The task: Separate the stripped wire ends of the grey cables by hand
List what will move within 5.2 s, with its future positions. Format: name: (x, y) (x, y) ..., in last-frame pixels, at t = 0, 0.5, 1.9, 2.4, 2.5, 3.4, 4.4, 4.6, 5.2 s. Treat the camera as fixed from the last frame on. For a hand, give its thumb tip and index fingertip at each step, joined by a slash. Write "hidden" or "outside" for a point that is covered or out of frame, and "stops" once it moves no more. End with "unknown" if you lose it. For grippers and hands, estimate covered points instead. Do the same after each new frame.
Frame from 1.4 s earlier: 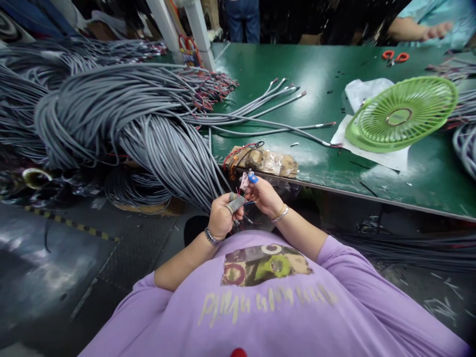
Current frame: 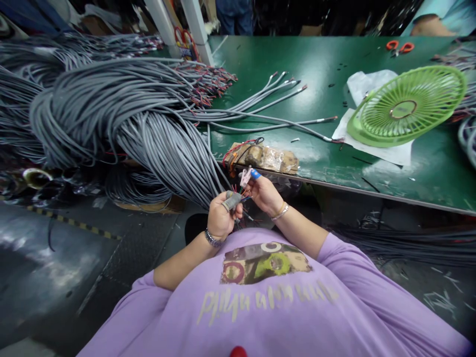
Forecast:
right hand: (251, 167)/(245, 176) (250, 165)/(244, 175) (255, 162)/(242, 175) (250, 169)/(241, 176) (250, 169)/(241, 175) (250, 171)/(243, 173) (247, 165)/(242, 174) (247, 164)/(243, 173) (241, 195)/(245, 197)

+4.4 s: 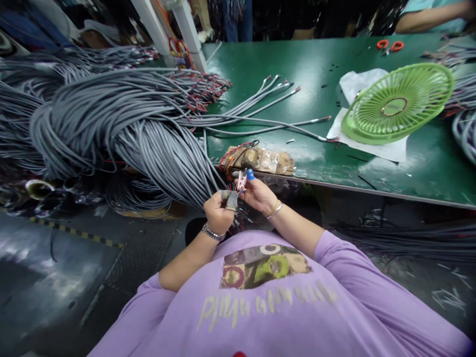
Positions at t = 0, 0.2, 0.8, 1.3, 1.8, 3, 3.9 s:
bunch of grey cables: (220, 188) (220, 189) (224, 196) (224, 197) (226, 200) (219, 198) (217, 195)
left hand: (235, 196)/(235, 198) (236, 197)/(236, 199) (234, 206)/(233, 212) (238, 204)/(237, 211) (247, 216)/(243, 221) (229, 204)/(231, 207) (227, 202)/(227, 207)
right hand: (243, 168)/(238, 178) (244, 167)/(239, 177) (238, 198)/(243, 200) (242, 199)/(243, 195) (238, 207)/(242, 208) (238, 197)/(240, 200) (247, 184)/(245, 192)

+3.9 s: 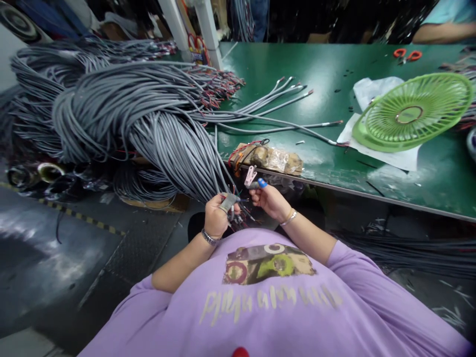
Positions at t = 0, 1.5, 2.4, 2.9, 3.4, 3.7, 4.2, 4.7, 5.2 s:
left hand: (234, 196)/(234, 202) (244, 192)/(242, 198) (247, 196)/(244, 203) (245, 190)/(242, 196) (246, 191)/(243, 197) (242, 195)/(241, 201) (245, 193)/(244, 197) (239, 196)/(238, 199) (239, 190)/(238, 195)
right hand: (256, 180)/(252, 189) (254, 170)/(248, 178) (258, 164)/(246, 175) (257, 169)/(250, 179) (259, 163)/(247, 175) (256, 165)/(247, 175) (255, 163)/(249, 174) (259, 163)/(246, 175) (254, 165)/(249, 175)

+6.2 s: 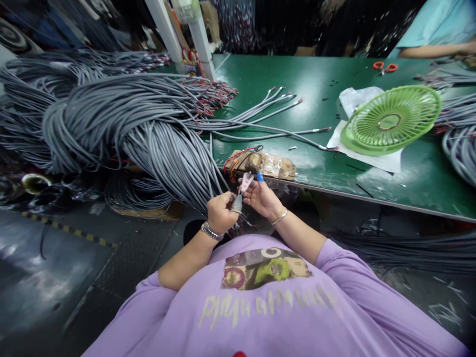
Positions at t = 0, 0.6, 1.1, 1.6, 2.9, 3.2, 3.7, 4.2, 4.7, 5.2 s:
bunch of grey cables: (222, 189) (226, 199) (225, 198) (225, 202) (225, 202) (221, 198) (221, 190) stops
left hand: (238, 198)/(233, 207) (244, 216)/(242, 220) (242, 207)/(240, 218) (237, 211)/(239, 217) (240, 213)/(240, 220) (232, 205)/(235, 213) (236, 194)/(237, 200) (240, 197)/(239, 206) (237, 199)/(238, 205) (245, 199)/(244, 204)
right hand: (255, 171)/(244, 183) (238, 205)/(241, 207) (241, 205)/(243, 205) (240, 206)/(241, 207) (237, 205)/(241, 206) (250, 183)/(247, 191) (248, 173)/(245, 183) (251, 171)/(244, 181) (247, 176)/(243, 185) (250, 170)/(244, 180)

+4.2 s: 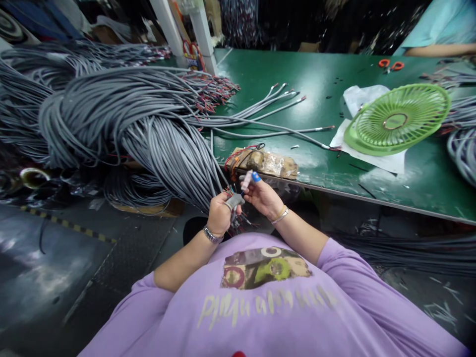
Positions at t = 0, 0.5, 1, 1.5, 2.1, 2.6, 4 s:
bunch of grey cables: (223, 188) (222, 188) (225, 188) (220, 199) (222, 200) (217, 202) (231, 219)
small bunch of grey cables: (262, 105) (262, 105) (262, 105) (262, 105) (262, 105) (262, 105) (239, 138)
left hand: (240, 195)/(240, 204) (238, 198)/(238, 203) (246, 197)/(245, 203) (244, 211)/(243, 203) (232, 211)/(240, 202) (222, 210)/(230, 207) (231, 147)/(233, 142)
right hand: (253, 169)/(245, 179) (249, 174)/(244, 183) (252, 168)/(245, 178) (262, 174)/(257, 184) (274, 185)/(275, 192) (306, 163)/(300, 165) (299, 155)/(298, 162)

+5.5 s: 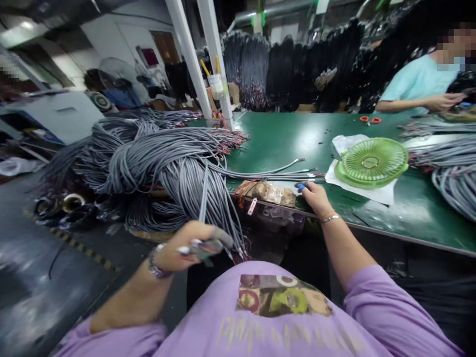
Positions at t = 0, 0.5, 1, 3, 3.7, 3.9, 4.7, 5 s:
small bunch of grey cables: (201, 236) (243, 239) (242, 236) (212, 232) (232, 234) (236, 237) (231, 227) (235, 228)
left hand: (206, 224)/(214, 223) (253, 243)/(246, 252) (244, 248)/(247, 236) (225, 234)/(228, 233) (242, 234)/(243, 239) (245, 241)/(246, 243) (241, 224)/(239, 233) (247, 228)/(242, 240)
right hand: (298, 186)/(296, 189) (273, 222)/(269, 215) (244, 241)/(243, 240) (241, 241)/(245, 238) (245, 234)/(246, 229) (242, 230)/(247, 230) (246, 231)/(250, 235) (248, 225)/(247, 224)

